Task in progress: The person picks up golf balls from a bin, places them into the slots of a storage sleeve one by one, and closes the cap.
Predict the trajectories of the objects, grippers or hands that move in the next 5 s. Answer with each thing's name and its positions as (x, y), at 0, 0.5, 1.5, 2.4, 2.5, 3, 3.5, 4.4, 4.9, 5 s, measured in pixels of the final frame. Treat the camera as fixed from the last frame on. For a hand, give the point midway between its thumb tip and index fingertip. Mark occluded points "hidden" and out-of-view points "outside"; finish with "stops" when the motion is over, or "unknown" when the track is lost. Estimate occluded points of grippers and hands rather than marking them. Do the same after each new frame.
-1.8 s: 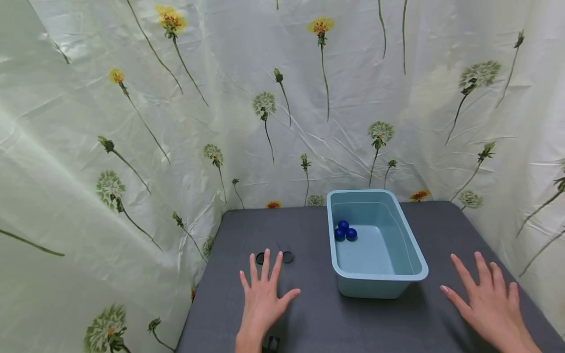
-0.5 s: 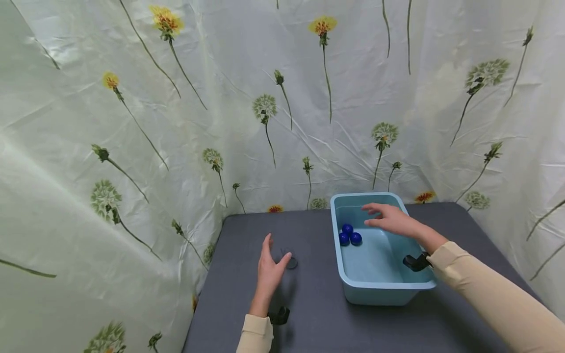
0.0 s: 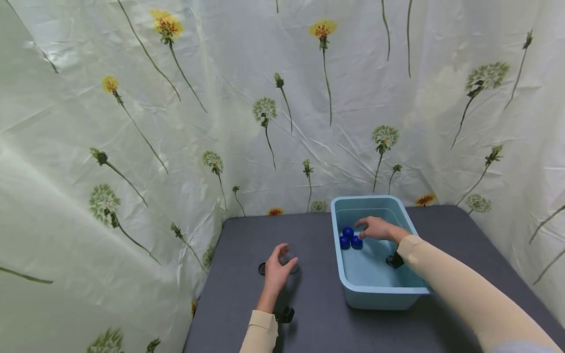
clear plastic golf ball sleeve: (290, 263) (293, 264) (291, 263) (298, 255) (300, 255) (307, 257) (315, 261) (317, 267) stops
blue golf ball: (357, 242) (356, 242) (362, 248) (360, 240) (359, 238) (342, 239) (334, 245) (305, 284) (300, 280) (299, 280)
left hand: (291, 252) (301, 265) (299, 263) (301, 257) (301, 256) (309, 260) (316, 264) stops
right hand: (356, 233) (354, 243) (359, 252) (355, 245) (353, 242) (336, 242) (325, 249) (323, 257) (334, 238) (339, 232)

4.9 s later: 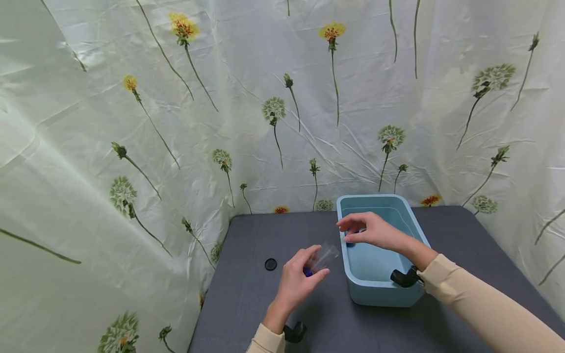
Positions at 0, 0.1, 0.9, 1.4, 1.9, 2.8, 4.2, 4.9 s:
blue golf ball: (350, 242) (350, 242) (350, 242) (350, 240) (351, 247) (359, 246) (351, 248) (344, 252)
right hand: (340, 234) (345, 228) (352, 230) (350, 238) (350, 249) (359, 251) (347, 253) (340, 256)

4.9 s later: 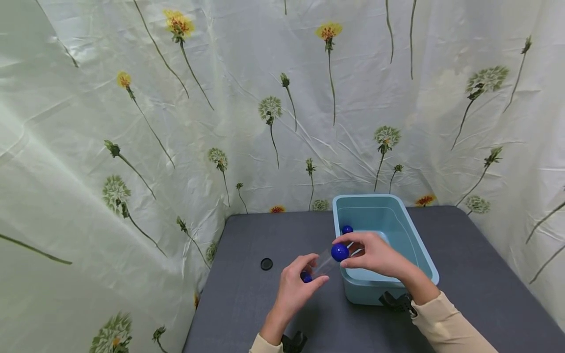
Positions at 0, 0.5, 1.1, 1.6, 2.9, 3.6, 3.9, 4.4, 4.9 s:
blue golf ball: (340, 252) (332, 261) (317, 272) (316, 272) (312, 272) (310, 274) (308, 275) (310, 276) (313, 277)
blue golf ball: (347, 230) (347, 230) (347, 230) (347, 230) (349, 232) (350, 247) (350, 247) (353, 241) (361, 236)
right hand: (336, 256) (336, 260) (338, 251) (346, 222) (346, 234) (351, 248) (349, 249) (352, 245) (358, 240)

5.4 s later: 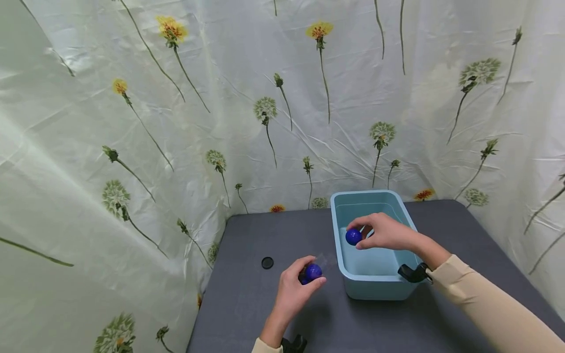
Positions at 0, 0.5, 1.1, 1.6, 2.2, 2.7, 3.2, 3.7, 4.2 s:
clear plastic golf ball sleeve: (317, 269) (318, 270) (318, 273) (318, 274) (317, 277) (307, 279) (273, 281) (257, 293) (246, 309)
blue golf ball: (304, 278) (306, 280) (304, 282) (304, 285) (304, 287) (295, 290) (263, 295) (248, 307) (237, 324)
blue golf ball: (313, 272) (314, 274) (314, 277) (314, 278) (314, 280) (304, 283) (271, 286) (255, 296) (244, 313)
blue golf ball: (353, 236) (343, 253) (338, 258) (334, 260) (332, 265) (315, 273) (280, 272) (263, 282) (252, 298)
left hand: (319, 271) (321, 272) (320, 275) (320, 276) (320, 278) (310, 281) (275, 282) (259, 292) (249, 308)
right hand: (350, 241) (339, 258) (333, 263) (330, 267) (329, 270) (318, 269) (295, 268) (271, 267) (263, 261)

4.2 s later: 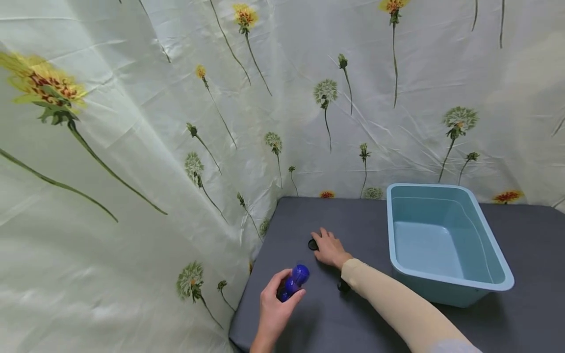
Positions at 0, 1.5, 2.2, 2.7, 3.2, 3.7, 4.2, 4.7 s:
clear plastic golf ball sleeve: (294, 282) (311, 266) (327, 266) (332, 270) (336, 276) (344, 279) (347, 278) (349, 275)
black round cap: (313, 244) (332, 262) (351, 245) (344, 256) (352, 263) (361, 268) (363, 266) (364, 264)
blue golf ball: (285, 294) (303, 276) (318, 278) (322, 281) (324, 285) (331, 287) (335, 287) (337, 285)
blue golf ball: (292, 285) (309, 268) (325, 271) (329, 273) (333, 279) (341, 281) (344, 281) (346, 279)
blue golf ball: (300, 274) (317, 257) (332, 258) (337, 263) (343, 271) (351, 275) (354, 273) (356, 272)
left hand: (297, 282) (312, 265) (329, 266) (334, 271) (340, 277) (348, 281) (351, 280) (353, 278)
right hand: (311, 244) (321, 264) (348, 252) (334, 254) (342, 268) (353, 273) (354, 270) (357, 267)

